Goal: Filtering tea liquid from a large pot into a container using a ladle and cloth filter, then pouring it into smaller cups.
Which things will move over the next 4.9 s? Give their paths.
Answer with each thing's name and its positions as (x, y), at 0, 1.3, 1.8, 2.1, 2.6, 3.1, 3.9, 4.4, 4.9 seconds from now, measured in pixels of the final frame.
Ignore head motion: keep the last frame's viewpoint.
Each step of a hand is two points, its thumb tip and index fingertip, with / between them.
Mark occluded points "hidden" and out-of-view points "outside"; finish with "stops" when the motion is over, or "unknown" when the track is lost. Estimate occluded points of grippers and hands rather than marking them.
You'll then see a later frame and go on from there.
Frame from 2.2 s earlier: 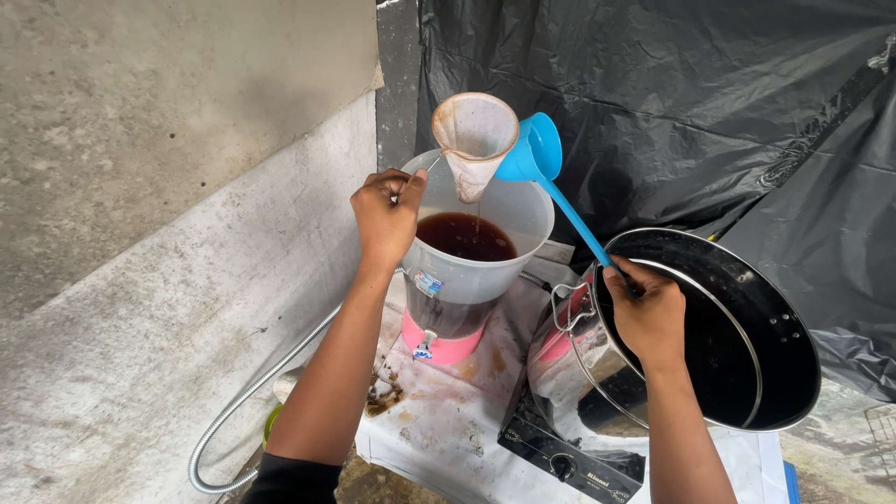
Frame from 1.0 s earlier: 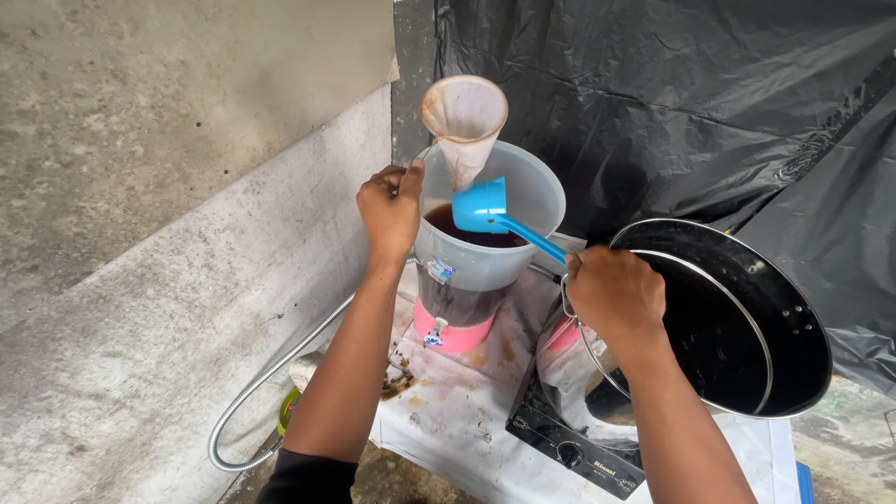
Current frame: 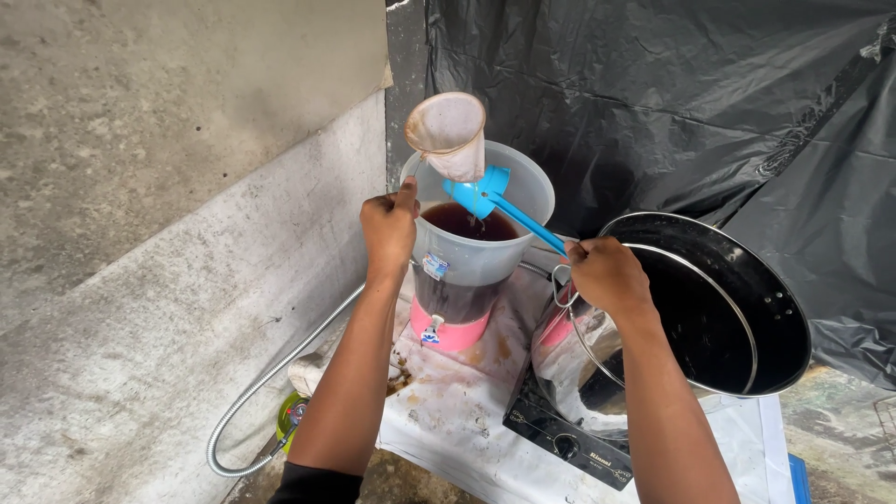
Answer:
blue plastic ladle: (512, 211) (532, 194) (536, 191) (537, 189) (539, 189) (546, 191) (552, 184) (571, 186) (651, 203)
cloth tea filter with wire handle: (447, 134) (453, 146) (461, 141) (464, 142) (469, 141) (470, 134) (453, 145) (467, 160) (465, 161)
left hand: (409, 186)/(418, 221) (410, 191)/(415, 223) (417, 185)/(424, 217) (421, 183)/(427, 215) (426, 181)/(432, 212) (422, 176)/(427, 208) (409, 183)/(411, 217) (422, 199)/(421, 233) (421, 204)/(401, 242)
right hand: (566, 247)/(567, 264) (591, 252)/(584, 255) (594, 248)/(589, 247) (593, 245)/(591, 245) (595, 243)/(592, 244) (596, 246)/(597, 248) (597, 239)/(605, 230) (618, 255)/(628, 243) (719, 285)/(727, 277)

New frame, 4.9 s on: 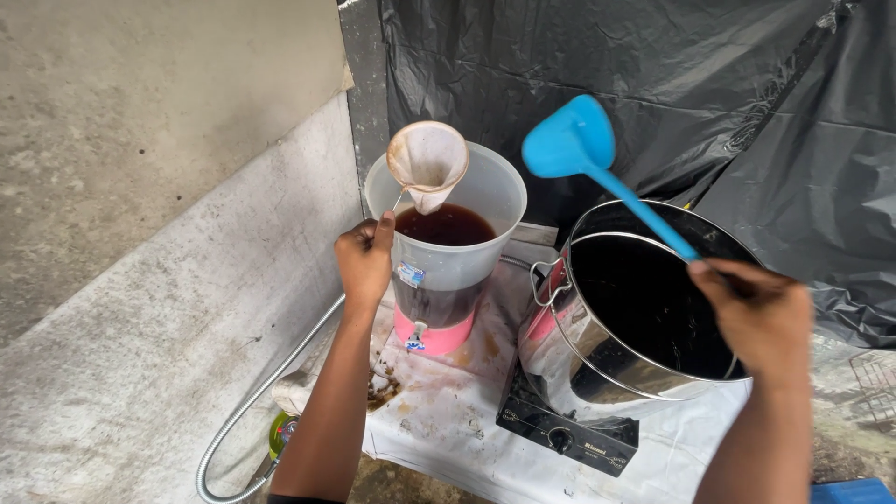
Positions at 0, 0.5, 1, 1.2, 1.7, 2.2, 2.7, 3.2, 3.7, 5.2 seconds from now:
blue plastic ladle: (622, 193) (712, 304) (657, 323) (649, 313) (647, 309) (633, 308) (637, 308) (638, 296) (644, 292) (605, 300)
cloth tea filter with wire handle: (427, 165) (452, 175) (469, 168) (476, 171) (467, 169) stops
left hand: (387, 214)/(369, 256) (408, 219)/(397, 258) (437, 207)/(436, 245) (442, 206)/(440, 250) (435, 210)/(439, 250) (430, 214)/(438, 241) (429, 215)/(437, 240) (430, 215)/(437, 241) stops
right hand: (695, 271)/(702, 263) (813, 359)/(817, 360) (721, 320)/(725, 335) (712, 306)/(712, 323) (710, 302)/(708, 319) (690, 303)/(686, 317) (693, 305)/(688, 318) (694, 307)/(690, 319) (693, 309)/(693, 329) (661, 315)/(650, 329)

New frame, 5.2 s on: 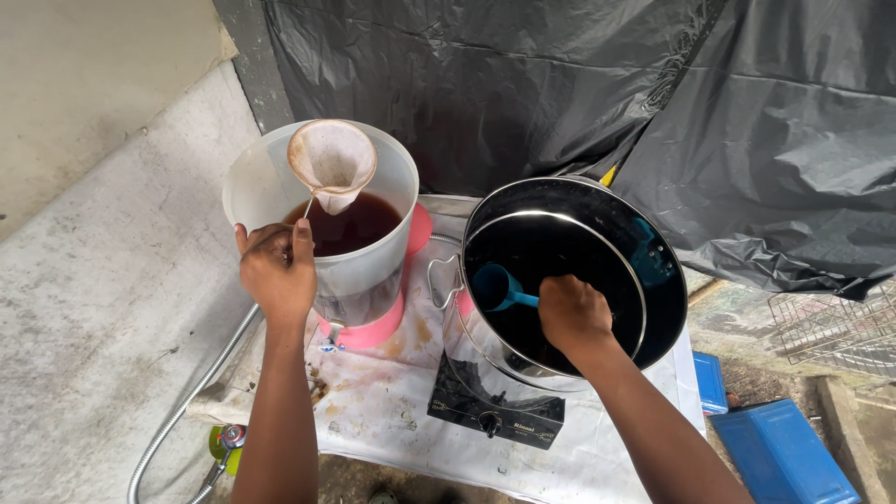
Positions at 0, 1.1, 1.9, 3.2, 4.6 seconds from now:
blue plastic ladle: (510, 293) (517, 294) (514, 297) (534, 307) (573, 296)
left hand: (303, 222)/(312, 256) (302, 222)/(313, 254) (302, 222)/(312, 253) (302, 222)/(310, 250) (292, 230)/(294, 272)
right hand: (564, 306)/(554, 320) (567, 314)/(555, 328) (569, 314)/(557, 329) (594, 322)/(603, 328) (641, 348)/(652, 364)

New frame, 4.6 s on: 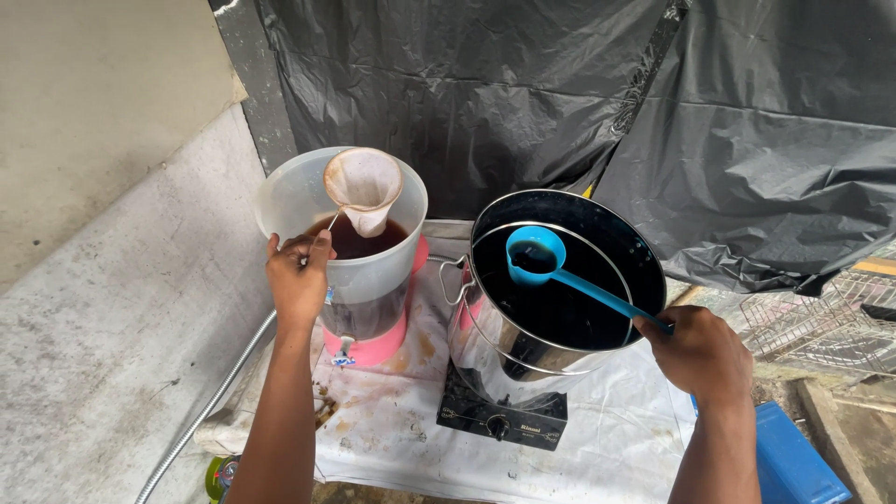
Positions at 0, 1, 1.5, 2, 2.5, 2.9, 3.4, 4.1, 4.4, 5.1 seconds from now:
blue plastic ladle: (574, 281) (594, 261) (583, 266) (585, 227) (480, 168) (402, 172) (402, 174) (404, 180) stops
cloth tea filter with wire handle: (363, 189) (336, 209) (340, 211) (342, 198) (328, 210) (325, 211) (335, 214) (338, 217) stops
left hand: (326, 234)/(327, 273) (293, 249)/(277, 295) (297, 251)/(275, 300) (298, 242)/(297, 280) (283, 243)/(289, 278) (283, 243)/(286, 284) (297, 250)/(303, 286) (300, 252)/(307, 284) (296, 257)/(307, 284) (302, 252)/(315, 281)
right hand: (637, 318)/(648, 335) (682, 304)/(697, 322) (663, 309)/(677, 323) (670, 277)/(684, 302) (561, 207)/(579, 217) (467, 202)/(486, 204) (464, 221)/(483, 216) (466, 228)/(487, 226) stops

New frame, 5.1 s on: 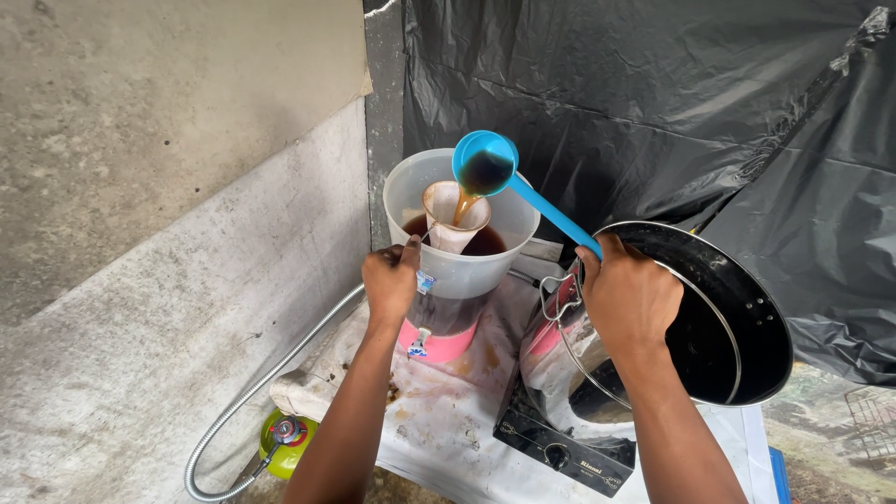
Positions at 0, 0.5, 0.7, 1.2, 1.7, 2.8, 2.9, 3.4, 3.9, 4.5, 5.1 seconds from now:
blue plastic ladle: (526, 193) (528, 192) (527, 192) (527, 183) (584, 187) (536, 233) (530, 233) (501, 243) (506, 227) (514, 214) (508, 234)
cloth tea filter with wire handle: (455, 217) (459, 216) (458, 213) (456, 208) (456, 174) (458, 141) (457, 140) (461, 139) (464, 130) (448, 153) (447, 134)
left hand: (413, 243)/(418, 272) (418, 239)/(424, 268) (416, 238)/(421, 268) (414, 233)/(419, 263) (409, 206)/(415, 240) (410, 180)/(419, 215) (410, 178)/(419, 214) (416, 173)/(427, 207) (417, 180)/(428, 216) (408, 192)/(417, 224) (406, 173)/(415, 208)
right hand: (583, 254)/(601, 254) (585, 254)/(604, 252) (584, 251)/(604, 253) (590, 258)/(602, 256) (624, 279)/(628, 279) (602, 293)/(603, 314) (594, 293)/(595, 312) (571, 285)/(574, 301) (567, 275)/(563, 282) (572, 265)/(566, 278) (573, 279)/(570, 296)

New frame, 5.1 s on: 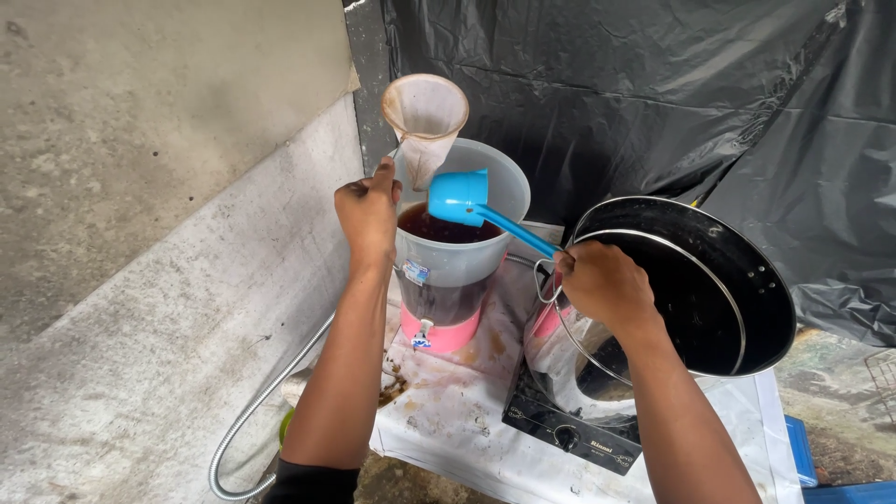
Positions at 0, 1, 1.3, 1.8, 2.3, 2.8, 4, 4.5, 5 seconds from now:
blue plastic ladle: (496, 218) (479, 196) (482, 191) (489, 196) (502, 204) (501, 203) (509, 199) (515, 188) (515, 190)
cloth tea filter with wire handle: (424, 122) (425, 113) (420, 117) (420, 128) (434, 138) (431, 141) (436, 140) (435, 131) (427, 146)
left hand: (387, 165)/(399, 200) (386, 165)/(396, 200) (381, 169)/(390, 204) (381, 176)/(389, 211) (393, 184)/(401, 217) (394, 185)/(403, 218) (401, 184)/(410, 217) (400, 184)/(403, 222) (389, 203)/(384, 243)
right hand: (564, 258)/(562, 276) (537, 238)/(532, 252) (537, 240)/(531, 250) (541, 246)/(536, 254) (561, 254)/(556, 257) (562, 258)/(563, 254) (571, 255)/(575, 251) (577, 252)/(577, 249) (572, 248)/(573, 247)

